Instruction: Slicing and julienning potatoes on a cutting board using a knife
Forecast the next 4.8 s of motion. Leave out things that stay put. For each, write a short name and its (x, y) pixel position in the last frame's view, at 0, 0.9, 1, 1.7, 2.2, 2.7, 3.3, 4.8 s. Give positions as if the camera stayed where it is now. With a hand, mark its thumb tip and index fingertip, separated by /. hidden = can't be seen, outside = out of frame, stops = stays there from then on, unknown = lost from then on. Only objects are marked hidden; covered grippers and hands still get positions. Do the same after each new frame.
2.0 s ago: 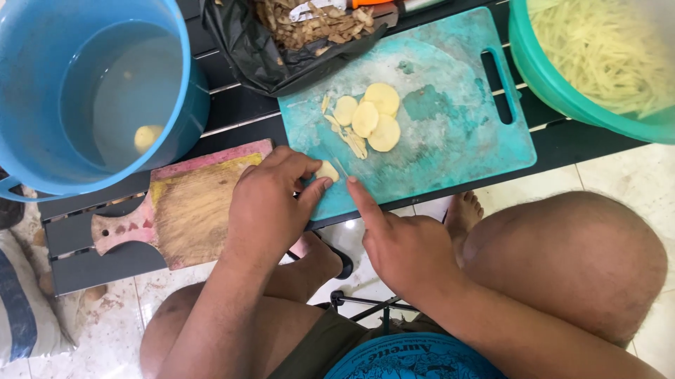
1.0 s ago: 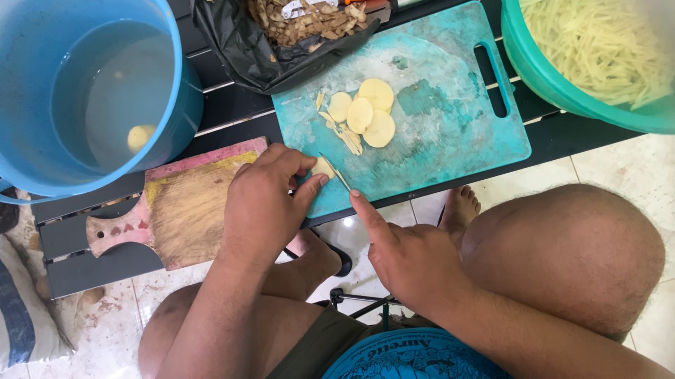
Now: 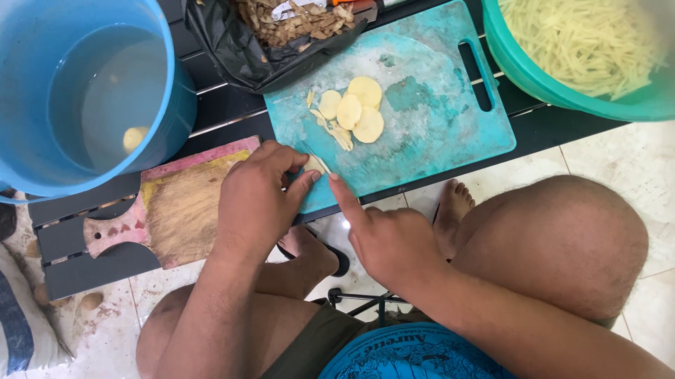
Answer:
right hand: (358, 226)/(335, 179) (371, 236)/(347, 193) (366, 236)/(343, 190) (371, 236)/(347, 192) (350, 225)/(328, 179) (372, 237)/(347, 191) (350, 224)/(330, 175) (366, 239)/(344, 193)

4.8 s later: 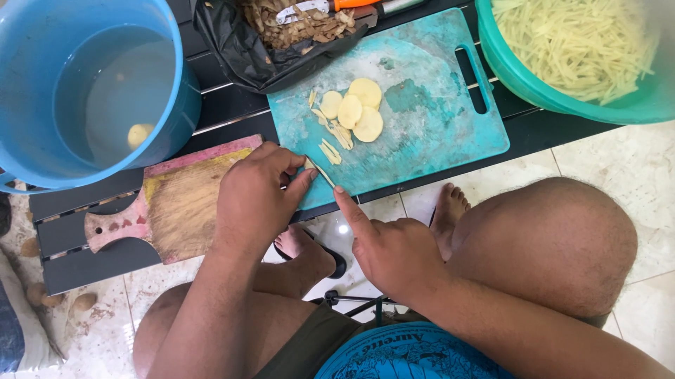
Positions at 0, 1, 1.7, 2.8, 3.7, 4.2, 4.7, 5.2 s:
right hand: (363, 238)/(342, 192) (359, 233)/(334, 189) (363, 233)/(336, 186) (360, 236)/(335, 190) (360, 241)/(340, 189) (348, 230)/(328, 183) (363, 236)/(336, 190) (357, 230)/(331, 186)

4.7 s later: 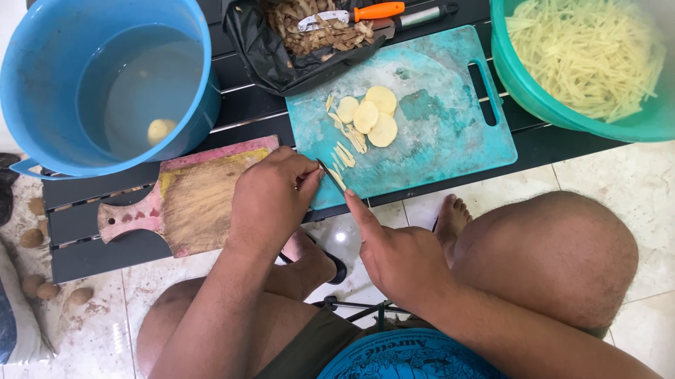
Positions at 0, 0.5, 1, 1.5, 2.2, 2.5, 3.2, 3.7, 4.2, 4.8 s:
orange-handled knife: (336, 181) (332, 175) (337, 181) (333, 179) (369, 176) (360, 168) (373, 204) (395, 186) (413, 179) (437, 153)
bunch of thin potato strips: (343, 157) (343, 157) (343, 157) (343, 157) (347, 154) (343, 152) (344, 153) (351, 139) (353, 139) (361, 138)
left hand: (319, 175)/(317, 172) (318, 175)/(316, 174) (314, 173)/(313, 174) (315, 172)/(313, 175) (331, 153)/(323, 144) (340, 169)/(347, 161) (298, 155)/(318, 134) (315, 166)/(324, 154) (333, 173)/(334, 165) (364, 135)/(377, 100)
right hand: (373, 238)/(349, 192) (367, 232)/(345, 188) (371, 240)/(353, 193) (365, 240)/(348, 191) (395, 203)/(377, 166) (394, 195)/(367, 162) (398, 225)/(378, 203) (421, 212)/(406, 194) (439, 204)/(426, 186) (459, 180)/(444, 168)

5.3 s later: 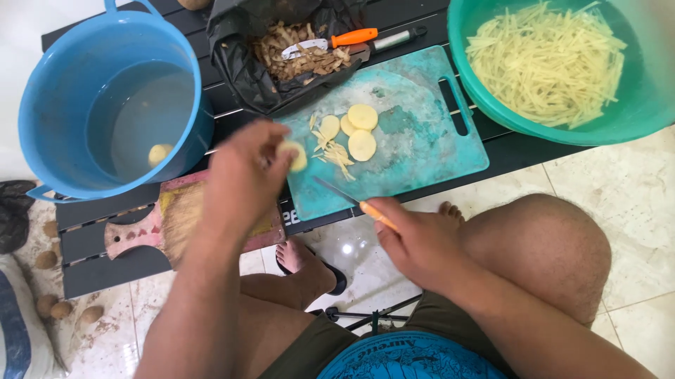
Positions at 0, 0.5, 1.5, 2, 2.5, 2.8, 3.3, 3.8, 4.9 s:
orange-handled knife: (359, 204) (344, 198) (334, 184) (332, 191) (318, 177) (332, 192) (323, 187) (332, 197) (319, 185)
round potato slice: (293, 156) (304, 185) stops
left hand: (291, 160)/(292, 137) (312, 200)/(303, 174) stops
right hand: (383, 227)/(369, 204) (376, 241)/(352, 203) (366, 231)/(347, 193) (367, 241)/(345, 202) (351, 225)/(330, 186) (368, 239)/(346, 200) (359, 235)/(334, 198) (367, 240)/(345, 203) (355, 233)/(332, 195)

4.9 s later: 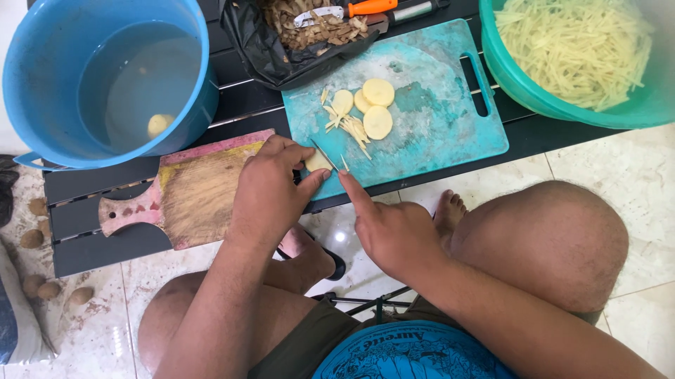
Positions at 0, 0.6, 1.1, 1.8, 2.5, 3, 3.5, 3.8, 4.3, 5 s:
orange-handled knife: (331, 163) (336, 172) (331, 153) (325, 164) (334, 173) (335, 157) (335, 168) (329, 154) (337, 170) (322, 152)
right hand: (367, 214)/(345, 174) (374, 224)/(351, 183) (361, 209)/(345, 161) (357, 218)/(335, 176) (369, 225)/(345, 183) (364, 210)/(346, 166) (368, 222)/(346, 180) (357, 209)/(340, 164) (372, 224)/(351, 181) (351, 206)/(335, 161)

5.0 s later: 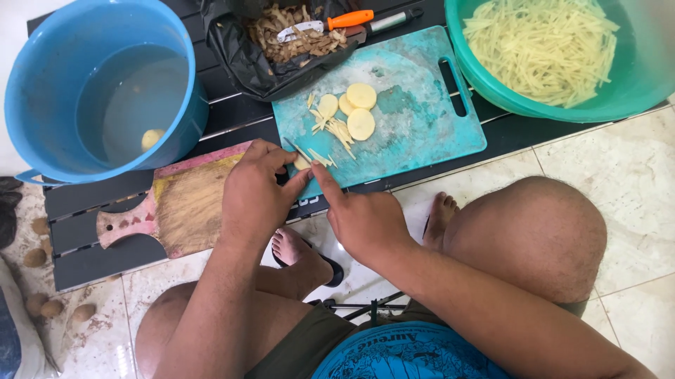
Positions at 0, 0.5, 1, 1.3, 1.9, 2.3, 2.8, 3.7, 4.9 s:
orange-handled knife: (307, 158) (319, 168) (318, 171) (306, 158) (318, 171) (310, 157) (320, 172) (316, 170) (310, 166)
right hand: (337, 208)/(320, 166) (357, 219)/(333, 179) (353, 217)/(332, 179) (339, 208)/(322, 168) (354, 221)/(331, 181) (340, 209)/(322, 166) (355, 218)/(332, 181) (351, 214)/(329, 179) (344, 215)/(322, 177)

